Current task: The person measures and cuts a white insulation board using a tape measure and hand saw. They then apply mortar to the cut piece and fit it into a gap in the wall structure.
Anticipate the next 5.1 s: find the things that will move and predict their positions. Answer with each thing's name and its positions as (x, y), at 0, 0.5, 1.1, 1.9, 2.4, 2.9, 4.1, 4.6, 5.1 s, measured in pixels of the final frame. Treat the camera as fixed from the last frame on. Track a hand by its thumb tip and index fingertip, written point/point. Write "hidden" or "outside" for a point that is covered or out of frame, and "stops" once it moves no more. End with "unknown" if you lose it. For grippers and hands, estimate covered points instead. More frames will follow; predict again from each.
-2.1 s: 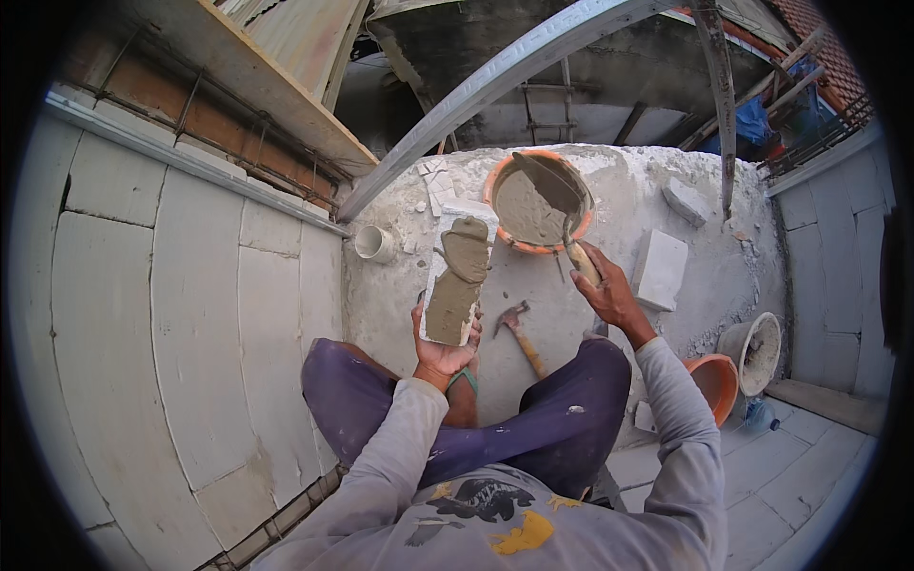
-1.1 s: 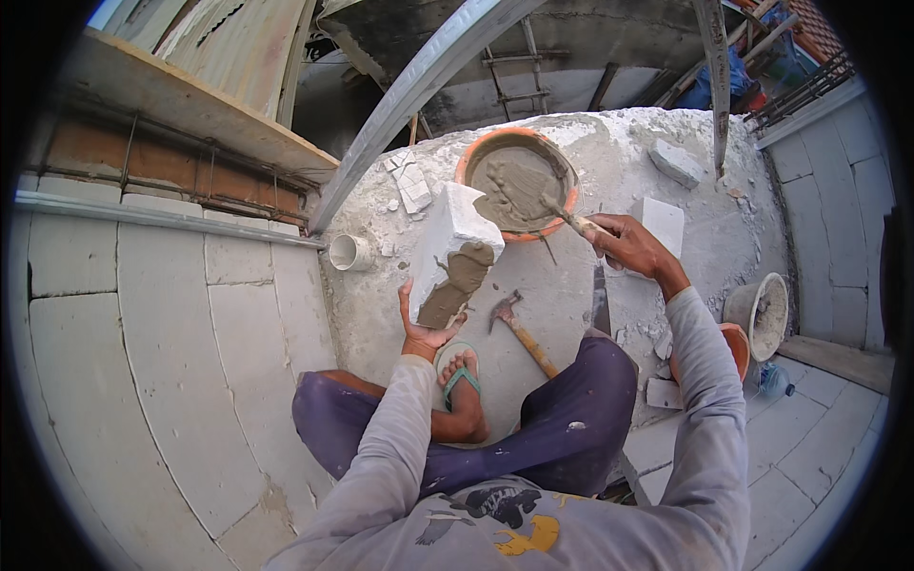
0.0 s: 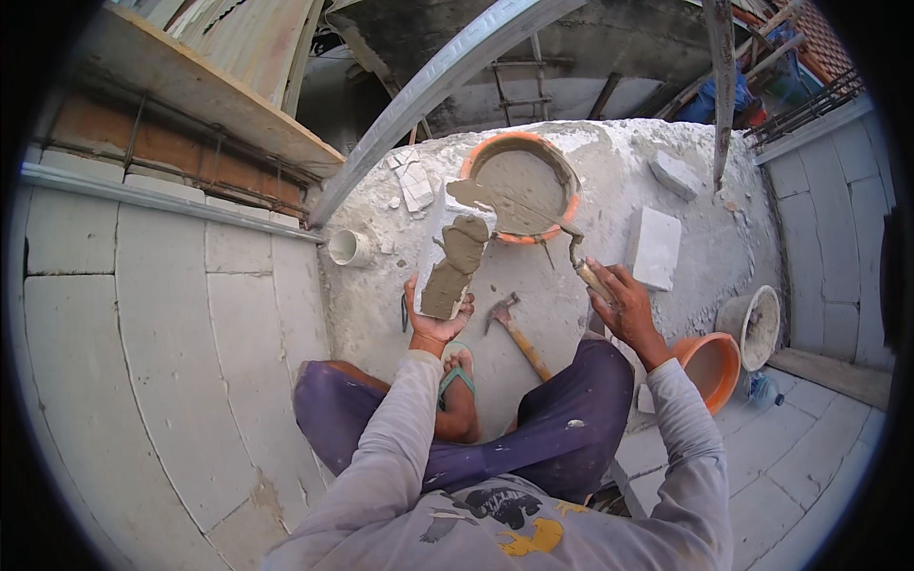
trowel with wooden handle: (550, 224) (553, 206) (548, 204) (533, 193) stops
left hand: (412, 275)/(449, 266) (418, 272)/(455, 264) (406, 268)/(438, 251) unknown
right hand: (590, 295)/(585, 258) (580, 267)/(572, 230) (569, 238)/(574, 224) (515, 262)/(520, 221) (121, 130)/(164, 91) (157, 73)/(202, 54) (70, 106)/(100, 82) unknown

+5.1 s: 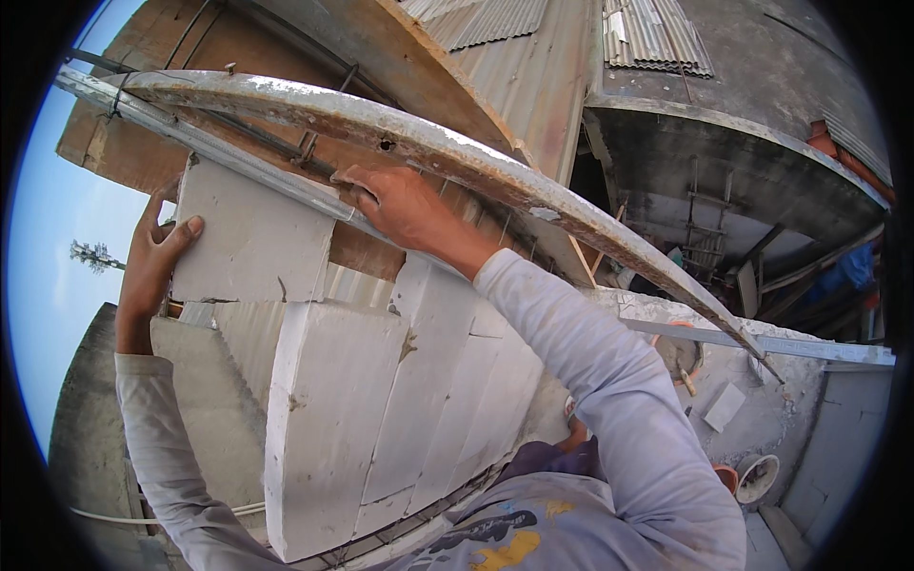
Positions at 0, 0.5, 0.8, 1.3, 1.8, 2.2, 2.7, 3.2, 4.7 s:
small white cut block with mortar: (253, 236) (254, 235) (253, 232) (263, 233) (278, 228) (294, 232) (308, 234) (321, 240) (348, 249)
left hand: (197, 217)/(183, 178) (199, 217)/(184, 182) (209, 214)/(193, 183) (223, 210)/(203, 177) (243, 211)/(221, 175) (258, 214)/(234, 177) (274, 218)/(246, 179) (301, 225)/(269, 183) (341, 244)/(307, 191)
right hand: (360, 198)/(351, 181) (368, 196)/(353, 190) (368, 194)/(355, 187) (379, 190)/(363, 185) (385, 187)/(362, 176) (389, 189)/(366, 173) (390, 182)/(368, 171) stops

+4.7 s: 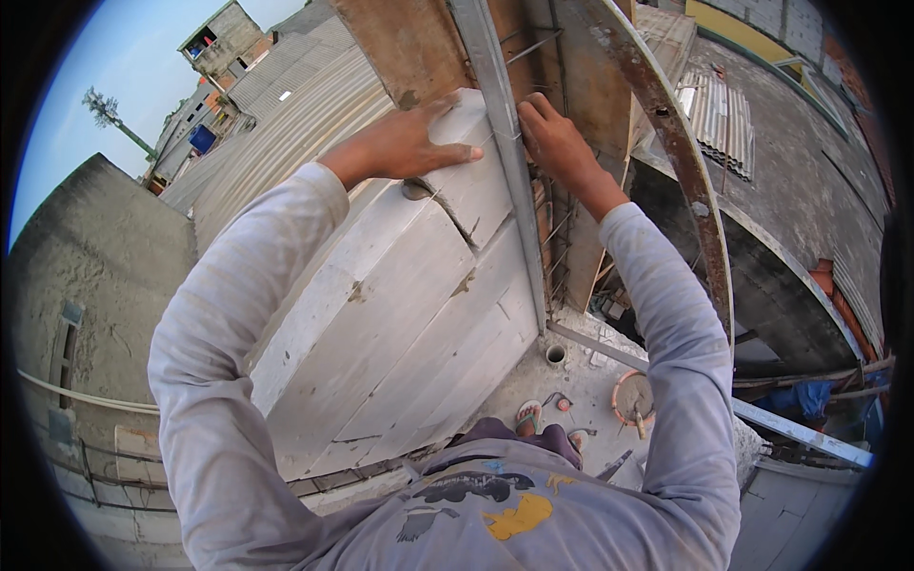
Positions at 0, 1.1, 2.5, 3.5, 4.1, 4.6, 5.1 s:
left hand: (479, 159)/(444, 99) (442, 164)/(443, 138) (439, 160)/(451, 139) (439, 163)/(452, 141) (444, 158)/(440, 152) (441, 159)/(436, 166) (440, 156)/(440, 175)
right hand: (522, 129)/(517, 114) (524, 124)/(522, 110) (528, 232)/(565, 171) (515, 260)/(519, 258) (558, 173)/(560, 179) (522, 223)/(525, 215) (420, 87)/(450, 110)

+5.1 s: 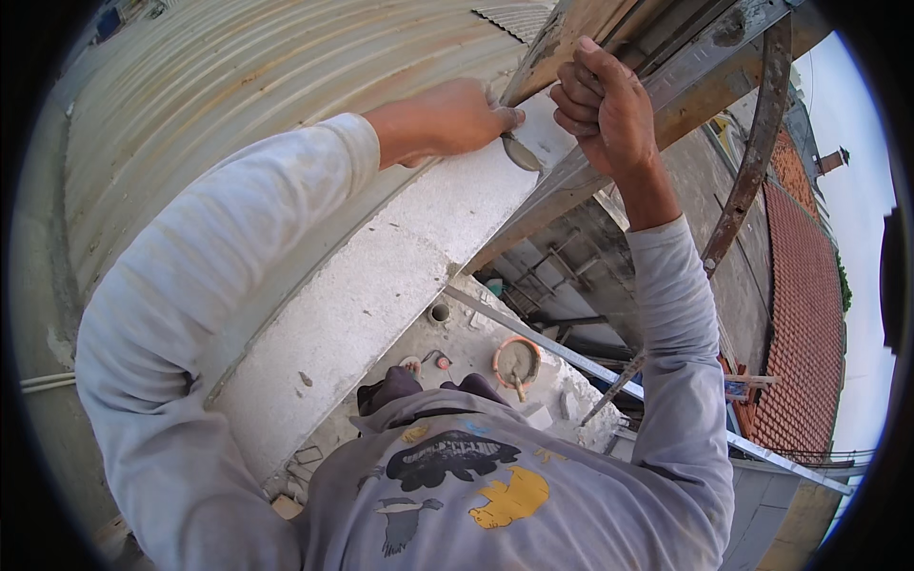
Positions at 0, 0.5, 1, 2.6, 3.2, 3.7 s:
small white cut block with mortar: (543, 134) (541, 132) (543, 138) (530, 156) stops
left hand: (525, 117)/(489, 129) (522, 115)/(487, 128) (522, 116)/(486, 131) (476, 432)/(461, 412) (383, 450)/(374, 437) (338, 438)/(331, 430)
right hand: (580, 50)/(596, 94) (550, 38)/(578, 77) (540, 53)/(563, 86) (501, 431)/(498, 436) (554, 253)/(548, 243) (548, 151)/(552, 137)

